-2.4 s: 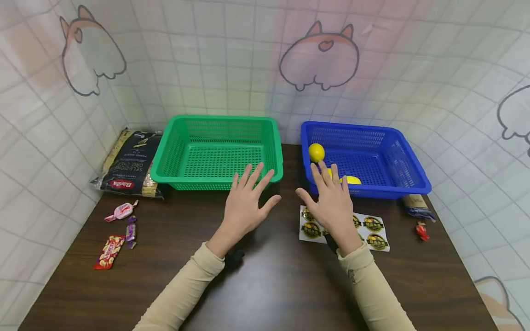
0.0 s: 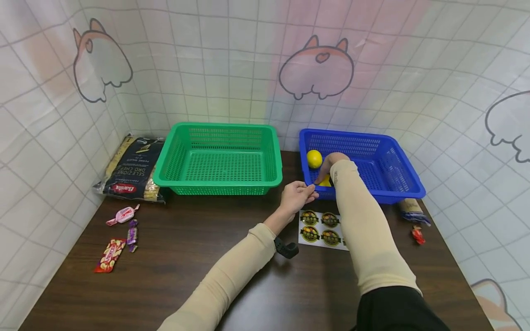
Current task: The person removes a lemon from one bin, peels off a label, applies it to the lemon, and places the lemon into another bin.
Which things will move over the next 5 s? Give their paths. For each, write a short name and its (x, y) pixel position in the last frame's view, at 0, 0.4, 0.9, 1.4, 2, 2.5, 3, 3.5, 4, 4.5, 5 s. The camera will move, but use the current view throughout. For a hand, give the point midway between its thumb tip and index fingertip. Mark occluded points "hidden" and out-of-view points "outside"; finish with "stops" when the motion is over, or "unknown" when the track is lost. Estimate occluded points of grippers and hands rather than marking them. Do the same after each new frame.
yellow lemon: (325, 181) (327, 165) (322, 161) (307, 198) (293, 215) (288, 214) (288, 213) (286, 211) (291, 214) (288, 215) (289, 210)
round black and gold sticker: (309, 218) (309, 218) (309, 218) (309, 218) (309, 218) (309, 218) (309, 219) (310, 212) (293, 211) (290, 213) (291, 207)
left hand: (311, 186) (311, 186) (309, 186) (299, 191) (290, 208) (285, 205) (285, 204) (282, 203) (287, 205) stops
right hand: (319, 176) (319, 161) (315, 159) (301, 195) (300, 202) (306, 211) (307, 216) (309, 206) (295, 203) (292, 205) (289, 201)

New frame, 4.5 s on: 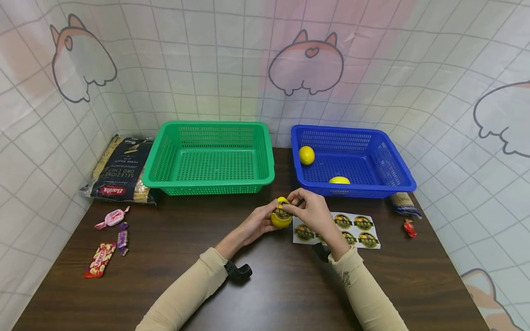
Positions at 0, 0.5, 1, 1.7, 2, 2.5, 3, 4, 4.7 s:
yellow lemon: (281, 213) (282, 208) (283, 211) (278, 214) (264, 198) (240, 159) (221, 123) (199, 163) (190, 156)
round black and gold sticker: (282, 211) (283, 205) (285, 211) (279, 212) (266, 199) (242, 161) (225, 123) hidden hidden
left hand: (280, 202) (283, 202) (282, 204) (275, 205) (263, 190) (239, 153) (223, 120) (202, 158) (201, 145)
right hand: (284, 202) (282, 199) (286, 202) (283, 202) (282, 191) (272, 171) stops

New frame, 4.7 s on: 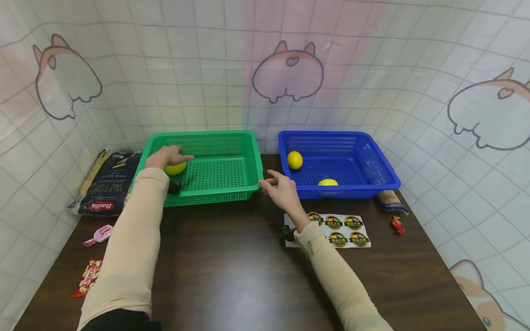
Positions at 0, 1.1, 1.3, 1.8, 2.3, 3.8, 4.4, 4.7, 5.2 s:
yellow lemon: (328, 184) (328, 184) (328, 184) (328, 184) (328, 184) (328, 183) (323, 182) (319, 179) (311, 162)
left hand: (190, 154) (257, 212) (263, 217) (275, 215) (289, 196) (291, 186) stops
right hand: (262, 175) (278, 219) (279, 222) (288, 204) (307, 155) (317, 180) (318, 180) (313, 177) (305, 159)

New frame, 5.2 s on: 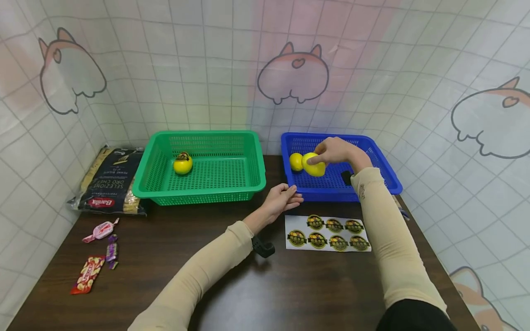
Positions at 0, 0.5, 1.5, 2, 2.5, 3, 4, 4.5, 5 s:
yellow lemon: (314, 165) (307, 179) (279, 227) (273, 227) (268, 226) (269, 224) (277, 222) stops
round black and gold sticker: (296, 238) (296, 238) (296, 238) (296, 238) (295, 238) (298, 224) (280, 221) (280, 227) (282, 221)
left hand: (294, 188) (293, 190) (278, 216) (272, 216) (268, 215) (269, 212) (275, 209) (278, 218) (279, 216)
right hand: (308, 161) (304, 173) (286, 220) (293, 236) (294, 235) (293, 218) (279, 211) (279, 216) (274, 215)

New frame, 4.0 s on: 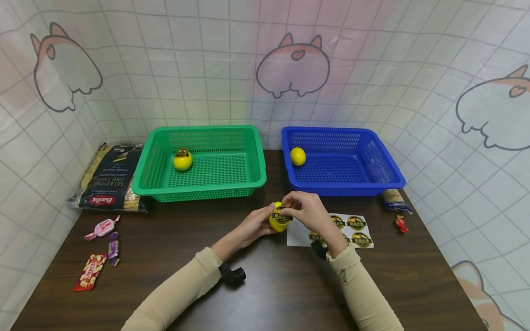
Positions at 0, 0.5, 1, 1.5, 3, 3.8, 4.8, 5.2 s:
yellow lemon: (278, 218) (278, 222) (280, 219) (281, 222) (273, 231) (254, 197) (220, 132) (210, 140)
round black and gold sticker: (282, 217) (281, 223) (283, 217) (283, 222) (275, 231) (257, 198) (224, 130) (216, 138)
left hand: (276, 205) (279, 214) (280, 212) (281, 214) (273, 219) (256, 187) (221, 127) (211, 134)
right hand: (280, 208) (281, 212) (275, 211) (279, 212) (280, 211) (263, 175) stops

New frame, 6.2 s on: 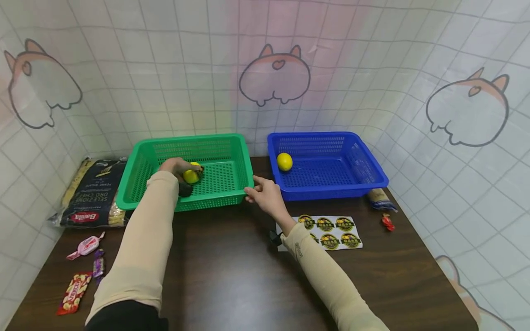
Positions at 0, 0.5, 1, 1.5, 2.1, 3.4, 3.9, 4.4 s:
round black and gold sticker: (200, 171) (188, 168) stops
left hand: (196, 170) (191, 160) (211, 161) (239, 202) (263, 214) (283, 188) stops
right hand: (249, 181) (249, 182) (249, 196) (262, 223) (280, 219) (286, 145) (285, 154) (281, 165)

